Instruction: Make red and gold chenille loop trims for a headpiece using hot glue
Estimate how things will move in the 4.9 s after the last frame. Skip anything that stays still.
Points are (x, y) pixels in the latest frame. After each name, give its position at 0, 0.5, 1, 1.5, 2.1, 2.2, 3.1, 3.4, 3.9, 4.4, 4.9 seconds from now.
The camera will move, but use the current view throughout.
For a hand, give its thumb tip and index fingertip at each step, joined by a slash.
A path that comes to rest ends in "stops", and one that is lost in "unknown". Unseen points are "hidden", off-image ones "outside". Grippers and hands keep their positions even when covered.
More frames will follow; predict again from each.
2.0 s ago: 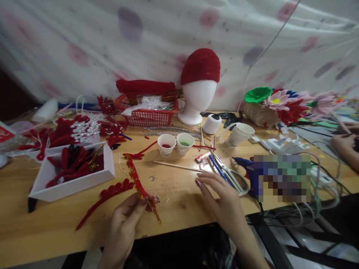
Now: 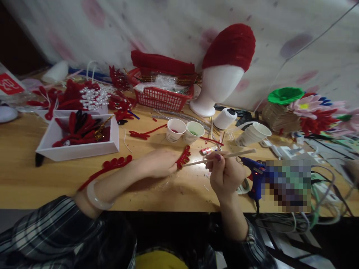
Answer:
long wooden stick: (220, 157) (217, 160) (221, 159) (221, 158) (216, 171) (219, 183) (207, 206) (204, 210) (206, 209) (206, 208) (207, 206)
left hand: (179, 164)/(181, 169) (176, 163)/(175, 167) (174, 160)/(171, 164) stops
right hand: (216, 154)/(204, 158) (212, 155)/(205, 162) (215, 155)/(207, 157) (216, 154)/(208, 156) (202, 167)/(197, 170) (203, 175)/(196, 175) (201, 199)/(192, 194) (199, 199)/(190, 194) (201, 200)/(192, 192) (198, 197)/(193, 191) (198, 194)/(194, 195)

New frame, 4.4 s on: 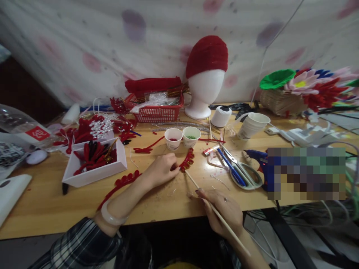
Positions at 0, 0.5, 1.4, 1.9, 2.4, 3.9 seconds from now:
long wooden stick: (214, 209) (216, 207) (222, 193) (223, 187) (217, 191) (225, 194)
right hand: (206, 199)/(198, 194) (205, 196)/(201, 198) (211, 180)/(212, 196) (211, 179)/(210, 181) (213, 192)/(205, 193) (224, 190)/(219, 196)

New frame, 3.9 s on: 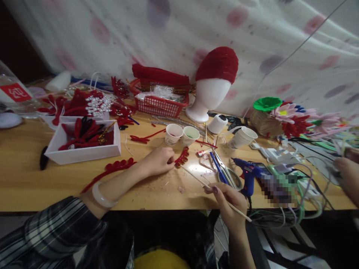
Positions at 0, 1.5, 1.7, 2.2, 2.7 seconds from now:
long wooden stick: (215, 192) (214, 193) (219, 191) (220, 195) (227, 173)
right hand: (214, 188)/(209, 193) (211, 198)/(206, 196) (216, 196)/(211, 194) (215, 199)/(209, 197) (222, 176)/(217, 167)

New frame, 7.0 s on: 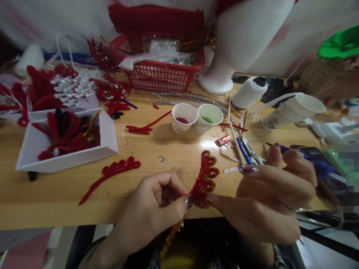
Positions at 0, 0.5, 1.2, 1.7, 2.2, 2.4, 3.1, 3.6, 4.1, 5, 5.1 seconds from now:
red and gold chenille loop trim: (200, 190) (203, 173) (197, 153) (196, 151) (198, 151) (200, 150) (195, 153) (197, 156) (195, 164) (207, 176) (226, 175)
left hand: (193, 202)/(181, 200) (198, 191)/(187, 191) (185, 174)/(190, 173) (187, 174)/(190, 175) (191, 173)/(192, 177) (191, 172)/(192, 176) (189, 171)/(190, 175) (194, 173)/(191, 179) (197, 172)/(190, 179) (179, 193)/(174, 177) (143, 189)/(140, 179)
right hand: (219, 194)/(213, 204) (203, 169)/(207, 175) (207, 169)/(202, 169) (204, 170)/(202, 172) (207, 170)/(205, 170) (209, 169)/(205, 168) (204, 173)/(201, 169) (206, 176)/(201, 170) (213, 175)/(201, 174) (210, 205)/(209, 196) (220, 204)/(220, 196)

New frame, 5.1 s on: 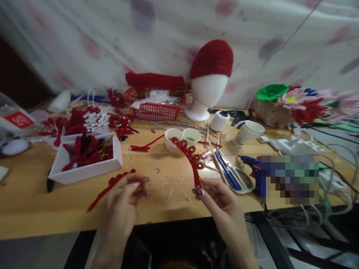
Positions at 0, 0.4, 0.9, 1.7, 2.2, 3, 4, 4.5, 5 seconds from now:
red and gold chenille loop trim: (194, 163) (198, 162) (200, 169) (204, 172) (199, 172) (185, 180) stops
left hand: (146, 182)/(143, 177) (174, 182)/(170, 186) (192, 180)/(192, 176) (153, 175)/(159, 188) (179, 179)/(179, 174) (173, 194)/(163, 199) (201, 201)/(194, 202) (206, 212)/(192, 209) (199, 208)/(189, 202)
right hand: (197, 189)/(197, 184) (204, 192)/(202, 185) (206, 197)/(203, 191) (216, 204)/(210, 200) (208, 204)/(206, 198) (213, 188)/(204, 176) (199, 188)/(202, 181) (192, 195)/(198, 191) (190, 190)/(197, 196)

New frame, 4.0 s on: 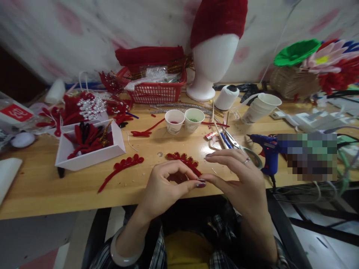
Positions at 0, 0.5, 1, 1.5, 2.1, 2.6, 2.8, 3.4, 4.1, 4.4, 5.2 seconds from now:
left hand: (204, 182)/(197, 183) (209, 193)/(195, 190) (201, 189)/(191, 184) (198, 185)/(192, 190) (205, 197)/(197, 194) (196, 189)/(190, 188) (194, 186)/(188, 186) (193, 185)/(181, 181) (201, 201)/(185, 195) (203, 208)/(186, 201) (193, 198)/(191, 197)
right hand: (202, 170)/(206, 162) (194, 177)/(201, 172) (193, 172)/(200, 177) (197, 176)/(203, 179) (193, 185)/(200, 188) (193, 184)/(196, 189) (200, 188)/(198, 182) (187, 197)/(193, 194) (187, 209)/(194, 210) (189, 220)/(195, 215) (188, 200)/(194, 204)

